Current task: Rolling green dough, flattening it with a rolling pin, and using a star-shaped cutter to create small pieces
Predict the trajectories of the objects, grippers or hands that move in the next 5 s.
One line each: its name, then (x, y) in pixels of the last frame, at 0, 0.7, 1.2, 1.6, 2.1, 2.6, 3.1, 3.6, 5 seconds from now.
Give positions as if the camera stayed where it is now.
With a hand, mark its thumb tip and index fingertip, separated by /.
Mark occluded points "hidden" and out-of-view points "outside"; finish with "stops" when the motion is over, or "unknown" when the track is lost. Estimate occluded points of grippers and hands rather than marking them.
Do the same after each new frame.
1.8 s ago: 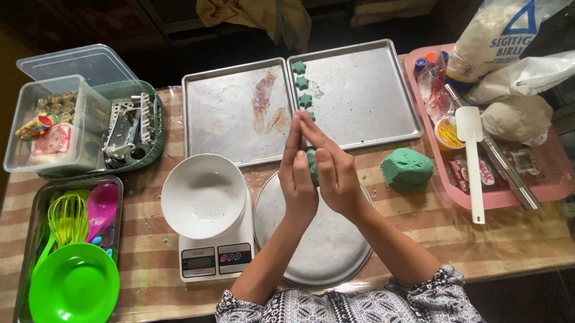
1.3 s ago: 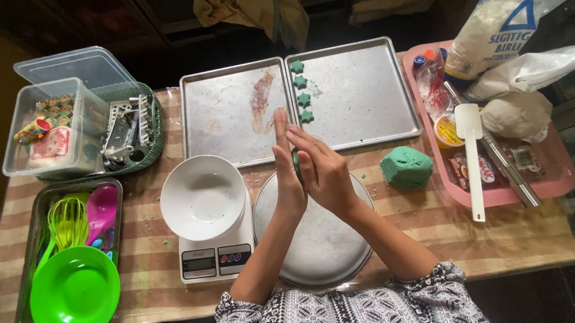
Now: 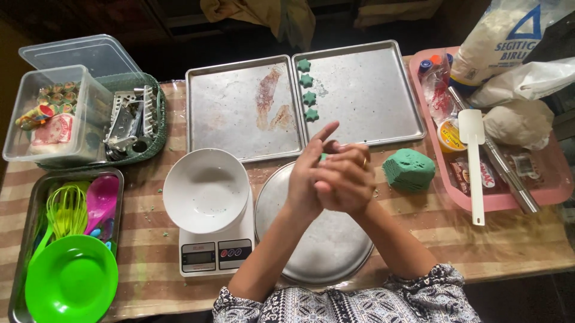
small piece of green dough: (323, 161) (314, 177) (323, 179) (328, 171) (324, 179) (337, 180) (331, 179) (323, 185) (333, 185)
left hand: (318, 142)/(332, 125) (295, 142)/(293, 110) (315, 153)/(311, 167) (313, 141)/(318, 117) (299, 160)/(280, 108) (365, 179)/(360, 161) (306, 151)/(307, 134) (303, 158)/(283, 112) (320, 160)/(325, 110)
right hand: (313, 188)/(311, 176) (314, 155)/(308, 171) (370, 148)/(334, 152) (348, 153)/(327, 171) (322, 154)/(303, 154) (389, 138)/(353, 135) (371, 141)/(347, 170) (313, 154)/(298, 154) (337, 149)/(328, 156)

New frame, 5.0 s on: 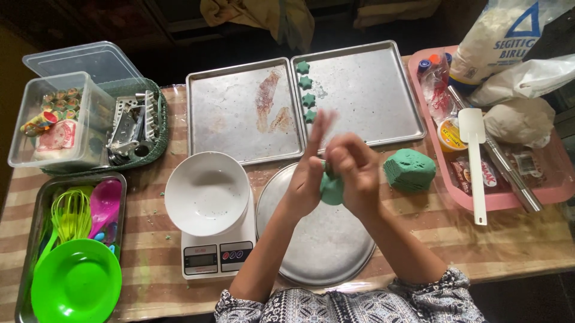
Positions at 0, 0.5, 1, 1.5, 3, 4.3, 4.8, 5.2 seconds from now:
small piece of green dough: (332, 187) (330, 175) (312, 183) (328, 192) (336, 178) hidden hidden (320, 187)
left hand: (317, 162)/(322, 112) (353, 182)/(343, 127) (300, 144)/(298, 126) (310, 151)/(329, 117) (336, 163)/(340, 122) (305, 226)/(295, 191) (305, 232)/(294, 211) (309, 202)/(301, 177)
right hand: (335, 150)/(326, 157) (348, 137)/(337, 142) (340, 155)/(321, 143) (339, 150)/(323, 175) (340, 139)/(341, 104) (308, 185)/(287, 171) (274, 193)/(271, 160) (334, 138)/(314, 132)

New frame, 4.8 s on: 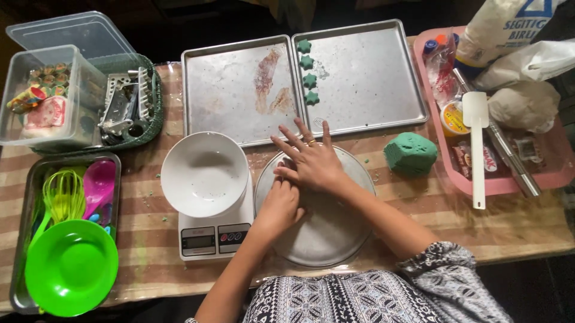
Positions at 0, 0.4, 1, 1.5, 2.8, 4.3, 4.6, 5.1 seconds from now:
small piece of green dough: hidden (322, 166) (322, 173) hidden (322, 180) (314, 179) stops
metal rolling pin: (494, 133) (494, 133) (494, 133) (494, 133) (495, 132) (329, 164) (328, 162) (329, 173)
left hand: (306, 211)/(295, 191) (311, 181)/(303, 156) (329, 169)/(323, 156) (344, 162)/(347, 136) (323, 192)/(315, 168) (296, 169)/(295, 155) (298, 164)/(292, 158) (305, 178)/(291, 156)
right hand: (275, 172)/(272, 139) (338, 116)/(317, 109) (348, 139)/(336, 139) (363, 137)/(349, 135) (503, 159)/(515, 151) (362, 176)/(361, 160) (353, 153)/(359, 153) (351, 176)/(350, 154)

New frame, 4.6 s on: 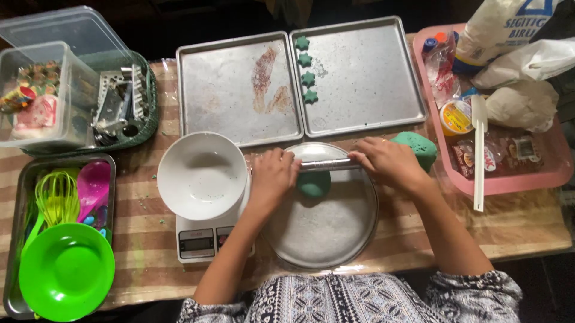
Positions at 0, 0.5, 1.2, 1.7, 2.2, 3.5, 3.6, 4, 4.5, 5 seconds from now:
metal rolling pin: (328, 164) (330, 174) (331, 185) (330, 194) (328, 176) (329, 184) (329, 187) (329, 196) (332, 209) (334, 221)
left hand: (297, 166)/(291, 160) (305, 181)/(291, 158) (306, 213)/(294, 181) (304, 219)/(292, 191) (308, 176)/(288, 167) (300, 182)/(298, 166) (300, 187)/(299, 171) (292, 208)/(299, 186) (289, 215)/(304, 208) (311, 187)/(316, 173)
right hand: (354, 155)/(359, 155) (351, 178)/(350, 156) (354, 196)/(354, 171) (355, 208)/(353, 184) (347, 172)/(349, 161) (347, 188)/(353, 172) (348, 193)/(353, 175) (355, 205)/(354, 185) (366, 220)/(356, 205) (356, 217)/(347, 208)

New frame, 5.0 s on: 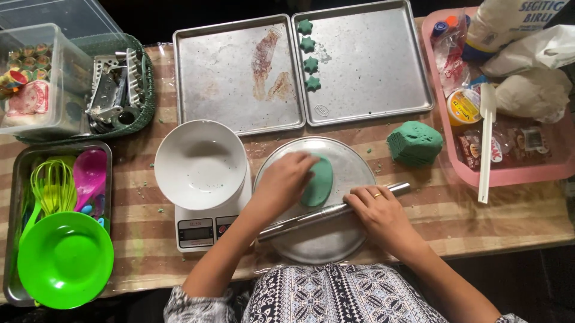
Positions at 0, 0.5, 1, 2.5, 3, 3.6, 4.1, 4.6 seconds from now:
small piece of green dough: (315, 181) (314, 181) (326, 144) (322, 130) (322, 167) stops
metal rolling pin: (334, 212) (345, 214) (345, 217) (342, 198) (349, 188) (333, 163) (334, 173) (335, 186)
left hand: (311, 177)/(316, 163) (317, 171)/(319, 154) (330, 175)/(332, 167) (313, 134)/(320, 121) (319, 204)/(319, 185) (306, 148)/(296, 146) (304, 168)/(300, 146) (309, 190)/(301, 164)
right hand: (357, 207)/(348, 198) (366, 220)/(354, 204) (363, 225)/(356, 209) (368, 200)/(349, 191) (366, 197)/(360, 186) (345, 138)/(343, 130) (344, 158)/(343, 136) (346, 183)/(346, 157)

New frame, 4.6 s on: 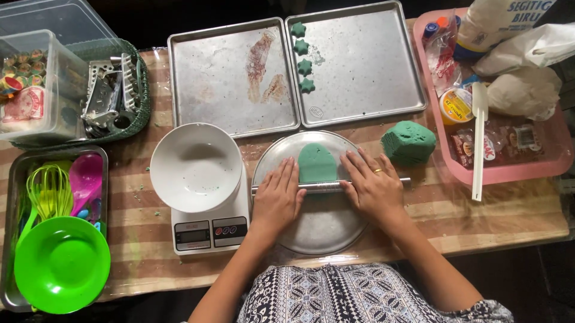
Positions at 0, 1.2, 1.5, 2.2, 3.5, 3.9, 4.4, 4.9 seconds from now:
small piece of green dough: (317, 168) (317, 172) (317, 172) (316, 171) (319, 175) (318, 180) (314, 165) (314, 167)
metal rolling pin: (331, 186) (330, 165) (329, 158) (328, 178) (336, 213) (334, 218) (333, 219) (327, 165)
left hand: (304, 190)/(297, 165) (302, 146)/(292, 142) (297, 129)/(287, 140) (298, 171)/(295, 153) (310, 166)/(314, 143) (321, 160)/(319, 153) (327, 200)/(325, 190) (302, 179)/(298, 168)
right hand: (341, 183)/(341, 157) (336, 145)/(337, 147) (333, 131)/(348, 140) (335, 167)/(335, 143) (357, 220)/(352, 206) (359, 222)/(345, 212) (356, 225)/(344, 212) (346, 174)/(338, 160)

